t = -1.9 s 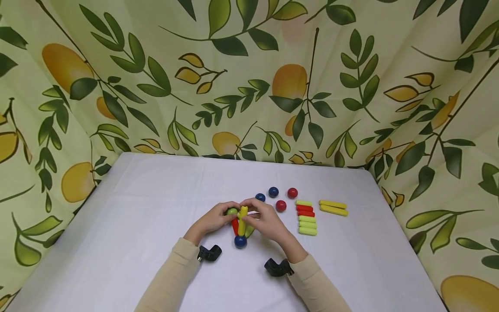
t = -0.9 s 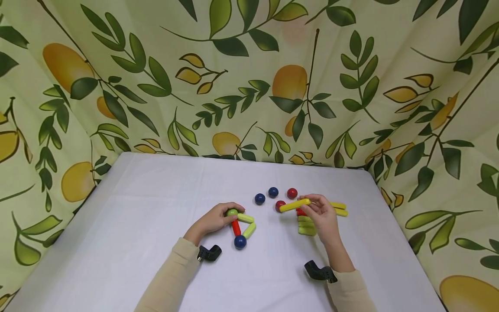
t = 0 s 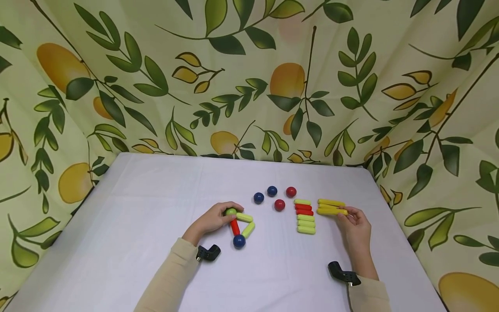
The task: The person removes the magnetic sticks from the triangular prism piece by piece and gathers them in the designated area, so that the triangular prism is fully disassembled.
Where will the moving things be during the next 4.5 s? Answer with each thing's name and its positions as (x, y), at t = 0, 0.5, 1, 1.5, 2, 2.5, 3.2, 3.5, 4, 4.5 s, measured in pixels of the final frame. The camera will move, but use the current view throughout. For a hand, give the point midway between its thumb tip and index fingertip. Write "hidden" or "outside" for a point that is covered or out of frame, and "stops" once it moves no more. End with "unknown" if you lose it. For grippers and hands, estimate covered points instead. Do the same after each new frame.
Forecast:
short lime green magnetic stick: (248, 230) (248, 230) (248, 230) (248, 230) (248, 230) (248, 230) (248, 231) (248, 233) (249, 233) (256, 222)
right hand: (346, 213) (349, 217) (352, 218) (355, 213) (326, 208) (269, 220) (254, 230) (253, 233) (254, 233) (264, 224)

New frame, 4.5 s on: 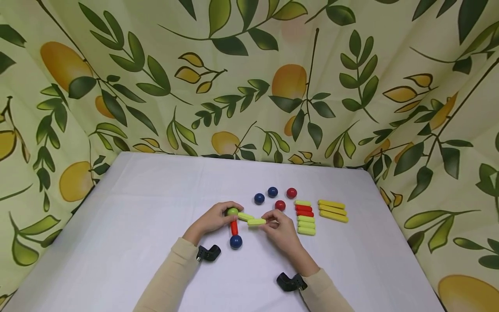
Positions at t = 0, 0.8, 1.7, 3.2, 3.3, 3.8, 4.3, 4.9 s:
short lime green magnetic stick: (257, 223) (307, 232) stops
short lime green magnetic stick: (246, 217) (246, 217) (246, 217) (246, 216) (246, 217) (247, 216) (253, 211) (264, 210)
blue magnetic ball: (235, 242) (235, 242) (235, 242) (235, 242) (235, 242) (240, 242) (248, 239) (256, 235)
short red magnetic stick: (234, 228) (234, 228) (234, 228) (234, 228) (234, 228) (237, 228) (241, 226) (245, 224)
right hand: (264, 225) (314, 236) (319, 237) (249, 217) (249, 219) (252, 219) (257, 215) (269, 212)

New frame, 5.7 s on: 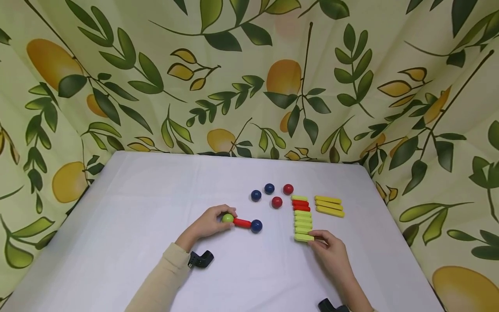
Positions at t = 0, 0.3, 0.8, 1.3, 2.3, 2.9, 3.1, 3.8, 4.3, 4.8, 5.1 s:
blue magnetic ball: (256, 225) (256, 225) (256, 225) (256, 225) (256, 223) (261, 207) stops
right hand: (312, 240) (313, 241) (313, 236) (269, 224) (257, 224) (261, 207) (261, 207) (247, 223) (246, 226) (249, 223) (250, 222)

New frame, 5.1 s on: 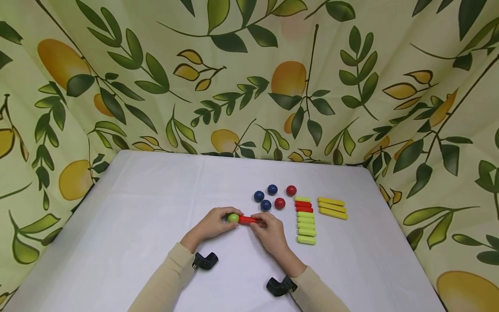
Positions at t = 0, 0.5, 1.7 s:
short red magnetic stick: (248, 220) (263, 220) hidden
right hand: (253, 223) (269, 223) unknown

